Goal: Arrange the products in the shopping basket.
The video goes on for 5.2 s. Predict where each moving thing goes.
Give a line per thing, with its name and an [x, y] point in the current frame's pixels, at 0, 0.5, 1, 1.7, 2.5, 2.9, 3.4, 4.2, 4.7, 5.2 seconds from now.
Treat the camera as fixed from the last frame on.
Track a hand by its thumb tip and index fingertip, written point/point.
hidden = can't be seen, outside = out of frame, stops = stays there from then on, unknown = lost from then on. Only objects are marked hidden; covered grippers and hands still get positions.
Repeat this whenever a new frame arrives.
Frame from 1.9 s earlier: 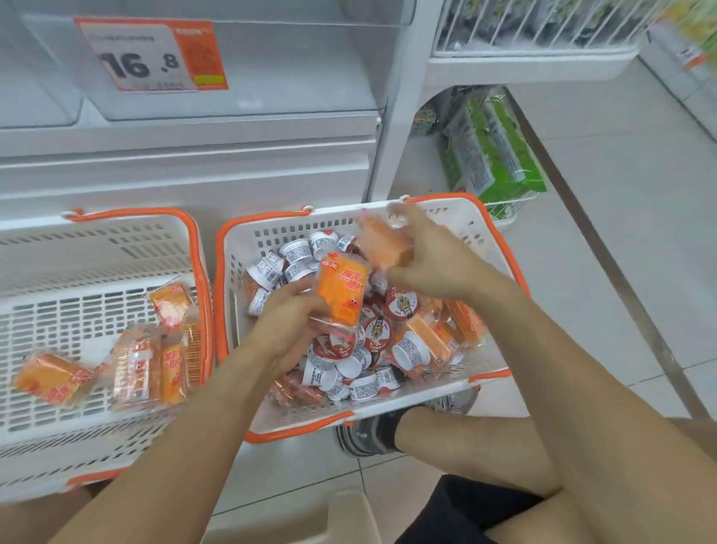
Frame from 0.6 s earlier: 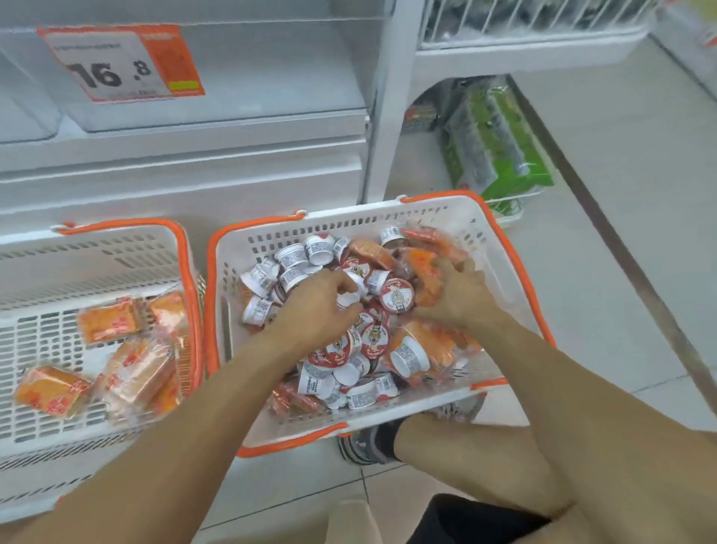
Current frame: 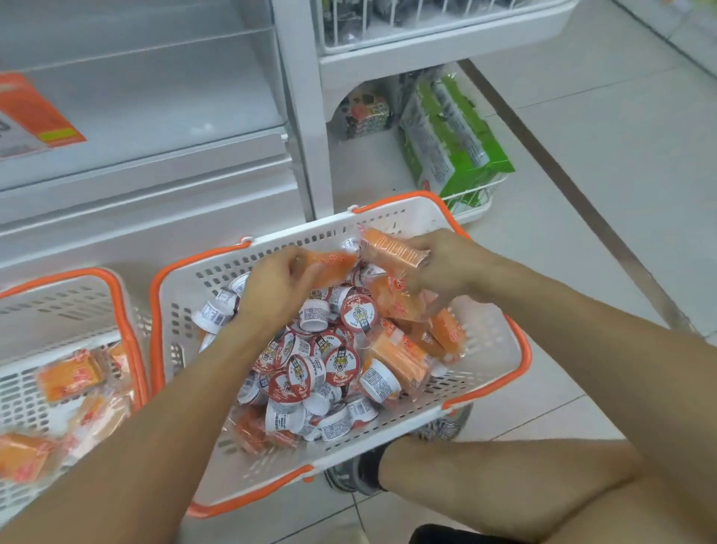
orange snack packet: [327, 268] [37, 376] [36, 443] hidden hidden hidden hidden hidden hidden hidden
bunch of orange snack packets: [393, 269] [133, 298] [96, 471] [96, 471] [96, 471] [96, 471] [96, 471] hidden hidden hidden
orange snack packet: [399, 353] [399, 353] [399, 353] [399, 353] [411, 353] [405, 350] [353, 318] [63, 405] [75, 425] [75, 425]
bunch of orange snack packets: [444, 332] [444, 332] [444, 332] [444, 332] [436, 321] [440, 329] [419, 288] [99, 397] [96, 355] [96, 355]
left hand: [324, 262]/[314, 261] [53, 340]/[33, 334] [11, 412]/[4, 397] [372, 359]/[362, 335] [406, 353]/[395, 333] [395, 351]/[391, 322] [335, 309]/[312, 295] [6, 400]/outside [279, 341]/[277, 327] [376, 349]/[364, 322]
right hand: [409, 297]/[398, 264] [125, 347]/[116, 315] [141, 387]/[152, 372] [380, 270]/[389, 241] [436, 358]/[434, 286] [425, 333]/[427, 317] [406, 280]/[395, 251] outside [359, 325]/[374, 313] [417, 339]/[416, 300]

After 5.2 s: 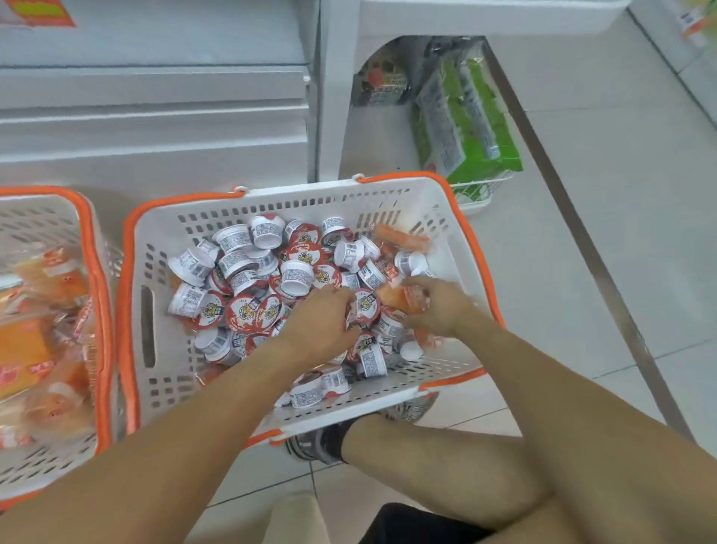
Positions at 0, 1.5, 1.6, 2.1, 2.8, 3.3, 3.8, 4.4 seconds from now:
pair of orange snack packets: [401, 297] [324, 278] [323, 277] [322, 277] [321, 278] [243, 262] outside outside
orange snack packet: hidden [397, 301] [397, 301] [397, 301] [396, 302] [333, 200] [47, 315] [41, 282]
left hand: [360, 325]/[352, 297] [342, 278]/[325, 272] [340, 276]/[326, 275] [337, 276]/[322, 280] [338, 283]/[328, 283] [238, 271]/[211, 271] outside [328, 311]/[319, 271]
right hand: [401, 321]/[405, 283] [388, 291]/[387, 258] [386, 290]/[388, 249] [390, 287]/[390, 257] [392, 294]/[379, 258] [334, 183]/[348, 164] outside [402, 276]/[399, 248]

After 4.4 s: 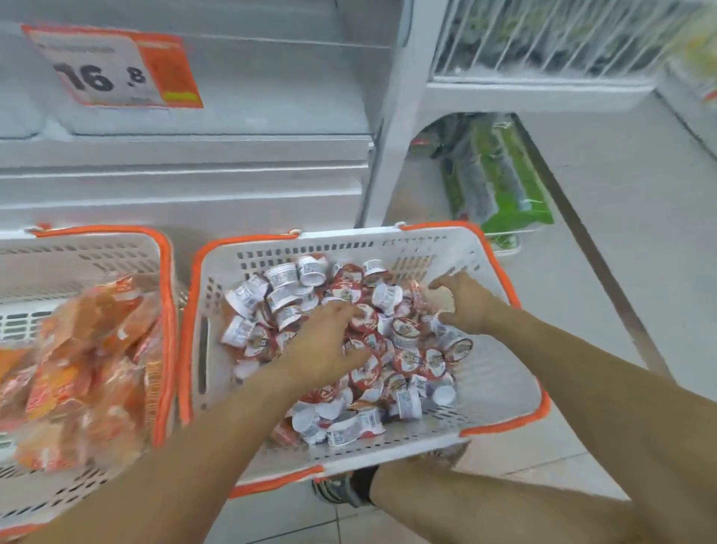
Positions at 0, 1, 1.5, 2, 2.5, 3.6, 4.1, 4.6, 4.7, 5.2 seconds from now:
orange snack packet: [420, 298] [373, 289] [321, 331] [299, 334] [346, 311] [321, 335] stops
left hand: [371, 350]/[362, 310] [345, 347]/[309, 313] [321, 370]/[309, 342] [296, 413]/[286, 376] [325, 364]/[320, 355] [285, 415]/[271, 394] [291, 437]/[284, 403] [285, 391]/[276, 414] [277, 407]/[276, 413] [266, 421]/[272, 411]
right hand: [438, 318]/[434, 291] [360, 274]/[368, 253] [309, 374]/[316, 317] [291, 404]/[305, 310] [356, 343]/[349, 307] [329, 365]/[327, 323] [330, 363]/[328, 323] [330, 362]/[327, 325] stops

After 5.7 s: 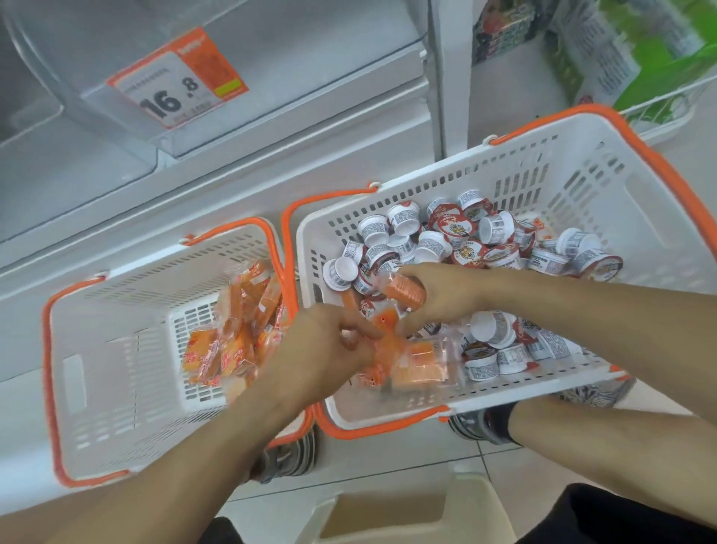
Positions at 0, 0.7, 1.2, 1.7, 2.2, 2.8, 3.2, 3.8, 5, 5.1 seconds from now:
orange snack packet: [402, 289] [253, 278] [221, 310] stops
orange snack packet: [383, 342] [217, 323] [213, 385] stops
orange snack packet: [423, 365] [381, 391] [392, 385] [360, 305] [229, 328] [251, 327] stops
orange snack packet: [350, 299] [350, 299] [350, 299] [350, 299] [350, 299] hidden hidden [351, 307] [230, 341] [230, 341]
left hand: [366, 346]/[386, 341] [146, 333]/[137, 333] [324, 349]/[324, 338] [356, 316]/[343, 275] [234, 323]/[213, 319] [356, 280]/[348, 271] [362, 292]/[366, 263] [348, 315]/[349, 278] [391, 278]/[382, 252] [410, 271]/[401, 243]
right hand: [392, 332]/[394, 299] [196, 350]/[215, 291] [385, 383]/[396, 357] [344, 297]/[355, 296] [342, 281]/[334, 258] [402, 291]/[387, 284] [423, 277]/[418, 260] [413, 275]/[407, 270] [436, 285]/[419, 219] [452, 287]/[428, 226]

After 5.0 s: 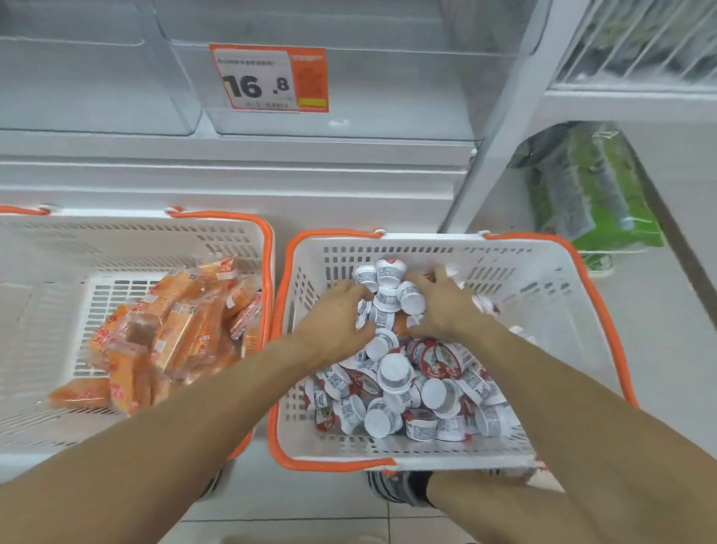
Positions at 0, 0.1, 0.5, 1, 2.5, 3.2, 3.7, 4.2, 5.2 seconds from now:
orange snack packet: hidden hidden hidden [406, 312] [372, 281] [354, 320] [354, 321] [261, 254] [170, 284]
orange snack packet: hidden hidden hidden hidden [404, 311] [397, 320] [409, 295] [340, 265] [217, 277]
left hand: [373, 321]/[370, 294] [388, 320]/[386, 291] [405, 315]/[419, 283] [366, 318]/[362, 285] [382, 292]/[367, 290] [360, 320]/[348, 315] [364, 320]/[349, 313] [252, 257]/[236, 244] [405, 340]/[397, 315]
right hand: [404, 339]/[405, 275] [418, 346]/[411, 283] [481, 332]/[481, 280] [425, 325]/[413, 304] [418, 278]/[415, 263] [396, 331]/[389, 295] [411, 316]/[413, 277] [321, 254]/[342, 225] [417, 363]/[412, 326]

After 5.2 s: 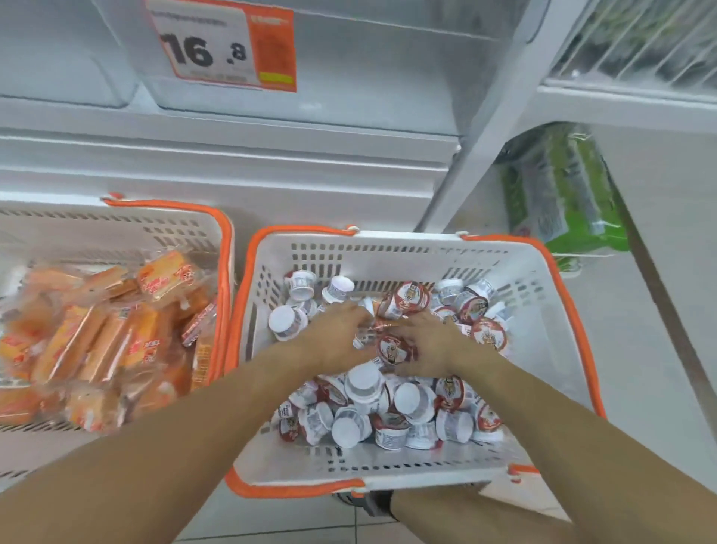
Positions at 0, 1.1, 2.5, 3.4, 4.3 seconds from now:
left hand: [378, 347]/[369, 319] [368, 324]/[365, 311] [365, 376]/[357, 338] [357, 363]/[351, 346] [342, 378]/[344, 343]
right hand: [390, 369]/[385, 328] [392, 338]/[380, 324] [382, 340]/[390, 336] [449, 311]/[449, 286] [341, 334]/[343, 319]

